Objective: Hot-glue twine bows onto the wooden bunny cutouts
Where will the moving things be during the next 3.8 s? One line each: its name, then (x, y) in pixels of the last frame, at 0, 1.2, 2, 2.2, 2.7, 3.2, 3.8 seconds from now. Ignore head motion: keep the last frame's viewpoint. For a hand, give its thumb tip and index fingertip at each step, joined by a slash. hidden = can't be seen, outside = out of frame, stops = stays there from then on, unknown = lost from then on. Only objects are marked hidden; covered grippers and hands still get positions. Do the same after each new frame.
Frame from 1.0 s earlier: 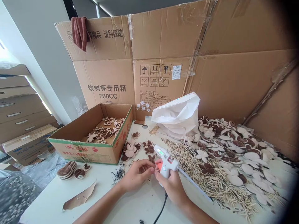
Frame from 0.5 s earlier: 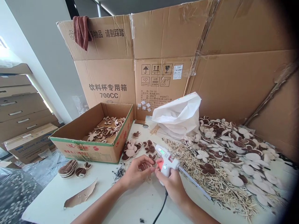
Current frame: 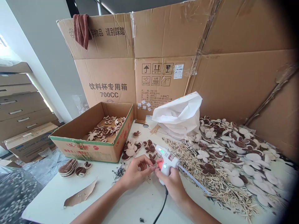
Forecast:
left hand: (154, 167)/(152, 167) (154, 167)/(155, 167) (153, 168)/(154, 169) (153, 169)/(154, 172) stops

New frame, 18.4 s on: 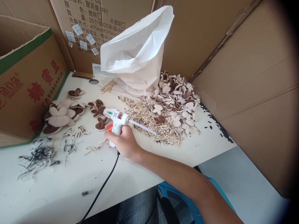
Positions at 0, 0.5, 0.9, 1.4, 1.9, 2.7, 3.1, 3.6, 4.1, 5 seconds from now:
white hot glue gun: (117, 121) (118, 120) (117, 120) (118, 120) (122, 117) stops
small twine bow: (98, 147) (98, 147) (98, 147) (98, 147) (103, 135) (108, 134) (109, 133) (92, 118) (105, 124) (108, 130)
right hand: (105, 133)/(107, 128) (102, 131)/(108, 127) (102, 130)/(107, 127) (100, 128)/(106, 124) (104, 125)/(108, 121) (105, 124)/(111, 120) stops

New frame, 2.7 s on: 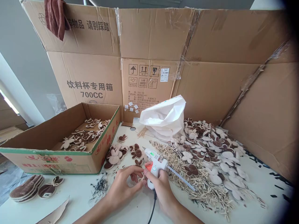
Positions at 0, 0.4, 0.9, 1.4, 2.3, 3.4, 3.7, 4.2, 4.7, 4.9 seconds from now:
small twine bow: (142, 178) (142, 177) (132, 160) (140, 166) (142, 173) (133, 160) (133, 160) (134, 160) stops
left hand: (144, 181)/(146, 174) (143, 177)/(144, 180) (132, 159)/(131, 166) (138, 169)/(138, 172) (139, 174)/(141, 173) (134, 160)/(132, 166) (134, 159)/(132, 166) (133, 160)/(130, 166) (136, 161)/(132, 167) (136, 161)/(132, 166)

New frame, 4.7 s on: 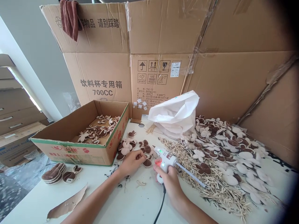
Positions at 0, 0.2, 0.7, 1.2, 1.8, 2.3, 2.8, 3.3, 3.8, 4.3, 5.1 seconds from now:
small twine bow: (144, 156) (145, 156) (146, 157) (148, 159) (149, 155) (151, 158) (152, 158) (151, 160) stops
left hand: (146, 156)/(142, 161) (146, 156)/(142, 161) (147, 157)/(142, 162) (150, 164)/(144, 160) (151, 159)/(147, 164) (152, 163)/(148, 167) (149, 159)/(147, 159) (148, 158)/(148, 160) (149, 161)/(147, 156) (149, 160)/(148, 165) (150, 160)/(148, 168)

